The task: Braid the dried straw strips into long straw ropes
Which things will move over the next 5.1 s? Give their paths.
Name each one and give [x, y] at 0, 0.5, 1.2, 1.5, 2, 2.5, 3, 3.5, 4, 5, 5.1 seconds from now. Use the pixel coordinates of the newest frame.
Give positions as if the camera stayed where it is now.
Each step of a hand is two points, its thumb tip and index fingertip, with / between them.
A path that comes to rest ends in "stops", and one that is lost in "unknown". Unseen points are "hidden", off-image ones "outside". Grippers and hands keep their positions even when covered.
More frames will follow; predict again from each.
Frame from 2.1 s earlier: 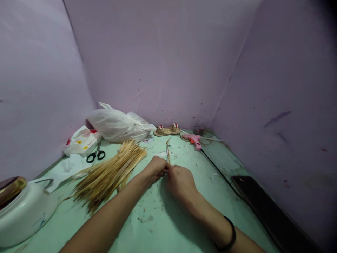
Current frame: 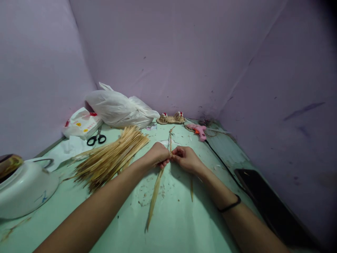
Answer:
right hand: [172, 158]/[171, 157] [177, 161]/[175, 164] [171, 157]/[171, 160] [171, 158]/[172, 159] [172, 159]/[174, 160] [173, 160]/[169, 161] [173, 164]/[172, 166] [174, 152]/[173, 156] [172, 162]/[171, 163] stops

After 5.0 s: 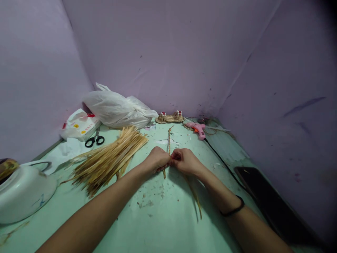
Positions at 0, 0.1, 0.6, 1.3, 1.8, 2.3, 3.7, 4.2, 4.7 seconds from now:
dried straw strip: hidden hidden hidden hidden hidden hidden [129, 163] [131, 162] [141, 174]
left hand: [169, 164]/[168, 164] [170, 163]/[169, 164] [168, 162]/[168, 163] [167, 165]/[168, 167] [156, 159]/[158, 159] [137, 146]/[139, 146] [145, 149]/[146, 150] [147, 147]/[147, 149] [159, 162]/[159, 163]
right hand: [172, 163]/[171, 162] [175, 163]/[173, 163] [173, 169]/[171, 170] [171, 162]/[172, 164] stops

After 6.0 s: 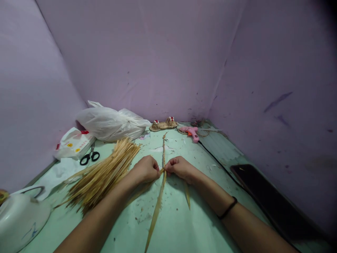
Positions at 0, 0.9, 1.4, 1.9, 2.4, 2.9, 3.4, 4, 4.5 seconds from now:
dried straw strip: [141, 193] [180, 214] [182, 212] [196, 206] [194, 204] [194, 203] [188, 211] [199, 204] [196, 203]
left hand: [156, 175]/[157, 177] [167, 176]/[165, 177] [169, 179]/[169, 175] unknown

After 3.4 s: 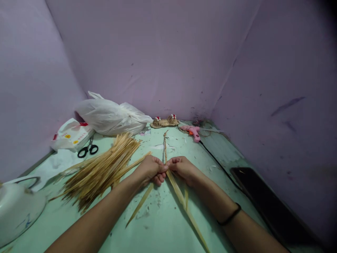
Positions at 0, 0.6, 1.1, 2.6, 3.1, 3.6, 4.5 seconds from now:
dried straw strip: [187, 211] [198, 205] [195, 202] [196, 231] [191, 229] [196, 221] [189, 240]
left hand: [168, 169]/[165, 170] [168, 169]/[165, 170] [167, 169]/[162, 169] [162, 171]/[162, 175] unknown
right hand: [166, 169]/[167, 170] [167, 167]/[169, 169] [171, 168]/[171, 172] [168, 171]/[167, 173] [166, 170]/[166, 170] [167, 169]/[168, 171] [163, 181]/[161, 185]

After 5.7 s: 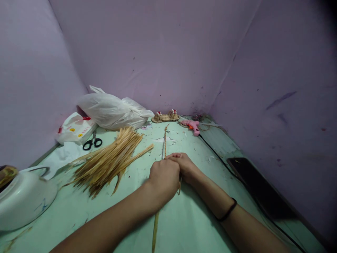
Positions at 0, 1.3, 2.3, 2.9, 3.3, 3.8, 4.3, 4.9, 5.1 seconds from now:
dried straw strip: [156, 223] [152, 204] [149, 212] [178, 218] [197, 204] hidden hidden [198, 203] [198, 202]
left hand: [178, 179]/[180, 176] [168, 164]/[166, 166] [165, 169]/[164, 167] [177, 181]/[175, 179] [172, 162]/[170, 167] [166, 165]/[165, 166] [167, 163]/[164, 164] [166, 166]/[165, 167] [164, 167]/[163, 170]
right hand: [167, 161]/[166, 161] [171, 166]/[169, 171] [168, 164]/[169, 165] [168, 165]/[170, 166] [167, 162]/[170, 165] [172, 163]/[170, 166] [169, 170]/[167, 171] [168, 164]/[168, 168] [168, 166]/[169, 169]

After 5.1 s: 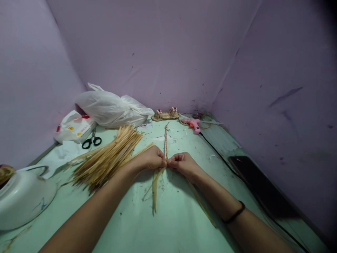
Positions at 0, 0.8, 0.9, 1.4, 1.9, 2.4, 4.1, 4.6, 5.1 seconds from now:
dried straw strip: [134, 157] [134, 157] [149, 147] [133, 159] [140, 174] [142, 173] [159, 205] [168, 209] [183, 205]
left hand: [164, 166]/[163, 168] [139, 146]/[140, 148] [144, 149]/[145, 150] [146, 144]/[146, 146] [158, 161]/[156, 162] [160, 159]/[159, 160] [168, 162]/[170, 163] [171, 163]/[168, 165] [175, 163]/[174, 165]

